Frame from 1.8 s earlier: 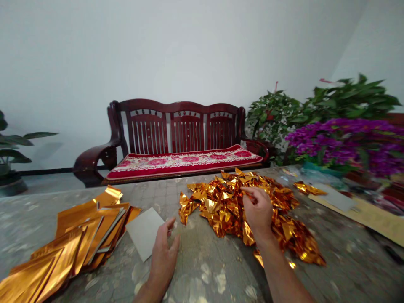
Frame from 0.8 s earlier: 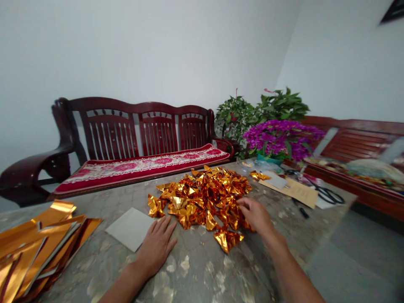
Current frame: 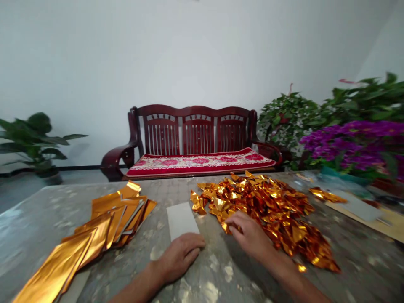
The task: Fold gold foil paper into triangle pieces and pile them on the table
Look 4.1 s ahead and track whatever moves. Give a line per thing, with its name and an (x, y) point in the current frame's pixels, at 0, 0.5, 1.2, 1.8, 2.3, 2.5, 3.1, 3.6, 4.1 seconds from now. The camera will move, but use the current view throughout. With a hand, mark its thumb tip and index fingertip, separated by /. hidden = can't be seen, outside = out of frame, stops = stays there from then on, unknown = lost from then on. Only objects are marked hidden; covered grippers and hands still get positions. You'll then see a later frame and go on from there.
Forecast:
left hand: (199, 248)/(208, 247) (172, 246)/(176, 232) (175, 235)/(178, 239) (174, 232)/(169, 240) (174, 232)/(169, 238) (173, 232)/(169, 238) (172, 234)/(169, 234) (178, 244)/(179, 241) (170, 251)/(174, 249)
right hand: (233, 225)/(225, 224) (191, 237)/(189, 237) (189, 234)/(191, 236) (192, 228)/(194, 233) (193, 227)/(194, 232) (193, 227)/(194, 232) (193, 228)/(194, 227) (185, 239)/(186, 240) (197, 234)/(192, 238)

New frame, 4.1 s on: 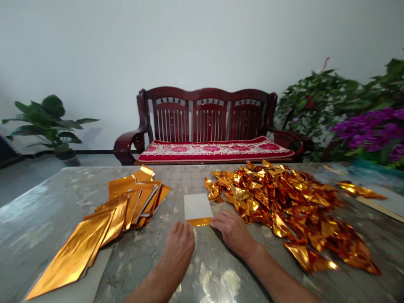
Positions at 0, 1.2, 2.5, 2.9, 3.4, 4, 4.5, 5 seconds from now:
gold foil sheet with white backing: (198, 210) (185, 217) (183, 218) (184, 217) (200, 206) (199, 210) stops
left hand: (188, 237)/(191, 234) (193, 239)/(198, 241) (194, 239)/(203, 236) (195, 239)/(204, 236) (195, 229)/(204, 220) (192, 222)/(193, 226) (190, 218)/(192, 220) (189, 218)/(189, 218)
right hand: (215, 223)/(210, 226) (204, 218)/(205, 221) (203, 223)/(205, 226) (204, 222)/(205, 225) (209, 217)/(210, 220) stops

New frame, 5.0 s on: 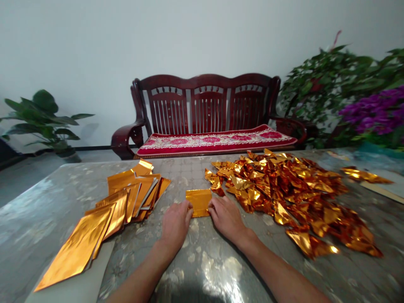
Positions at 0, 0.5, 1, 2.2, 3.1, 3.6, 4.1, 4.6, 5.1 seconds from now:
gold foil sheet with white backing: (199, 203) (199, 202) (200, 203) (204, 210) (201, 204) stops
left hand: (190, 210)/(190, 210) (193, 213)/(196, 213) (189, 224)/(194, 218) (196, 218)/(200, 205) (194, 215)/(194, 219) (191, 211)/(195, 214) (191, 210)/(191, 208) (192, 211)/(194, 212) (192, 226)/(197, 219)
right hand: (211, 208)/(211, 209) (209, 209)/(208, 210) (214, 215)/(208, 215) (210, 209)/(204, 202) (208, 213)/(210, 216) (209, 209)/(210, 212) (209, 209)/(210, 210) (210, 208)/(211, 208) (209, 209)/(210, 206)

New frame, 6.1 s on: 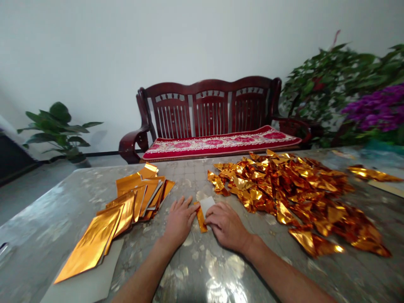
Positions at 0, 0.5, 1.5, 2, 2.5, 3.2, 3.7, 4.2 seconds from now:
left hand: (194, 211)/(199, 204) (194, 212)/(197, 205) (190, 227)/(201, 218) (194, 223)/(202, 220) (199, 217)/(203, 213) (191, 220)/(194, 218) (194, 212)/(193, 217) (193, 214)/(193, 215)
right hand: (212, 222)/(205, 225) (216, 222)/(205, 225) (207, 225)/(204, 217) (209, 216)/(207, 218) (209, 216)/(208, 217) (218, 219)/(207, 213) (212, 204)/(210, 207) (211, 205)/(211, 208)

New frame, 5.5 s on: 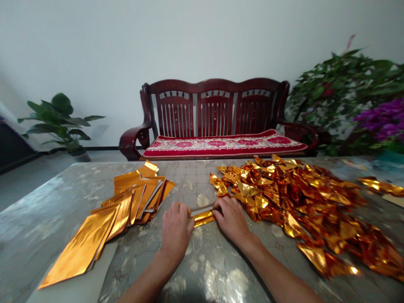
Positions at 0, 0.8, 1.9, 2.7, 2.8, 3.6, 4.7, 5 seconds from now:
left hand: (189, 217)/(189, 215) (208, 236)/(212, 224) (198, 228)/(203, 223) (194, 224)/(200, 225) (195, 225)/(199, 226) (193, 227)/(197, 231) (195, 227)/(197, 230) (195, 222)/(195, 221)
right hand: (215, 209)/(216, 211) (210, 213)/(213, 213) (207, 218)/(209, 222) (209, 220)/(209, 222) (210, 220)/(209, 223) (206, 221)/(208, 225) stops

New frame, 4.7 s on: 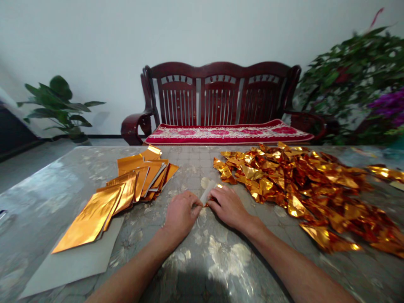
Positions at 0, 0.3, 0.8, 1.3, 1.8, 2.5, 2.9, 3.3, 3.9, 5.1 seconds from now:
left hand: (199, 206)/(201, 209) (199, 201)/(199, 201) (200, 204)/(198, 201) (199, 204)/(198, 199) (200, 204)/(198, 198) (201, 215)/(204, 216) (201, 215)/(203, 216) (201, 215)/(203, 216) (202, 216)/(204, 216) (204, 222)/(207, 220)
right hand: (209, 201)/(211, 203) (208, 202)/(210, 203) (208, 203)/(212, 204) (209, 201)/(211, 202) (210, 202)/(211, 201) (210, 199)/(212, 202) (210, 195)/(213, 200) (209, 196)/(213, 203) (210, 198)/(213, 204) (218, 198)/(221, 205)

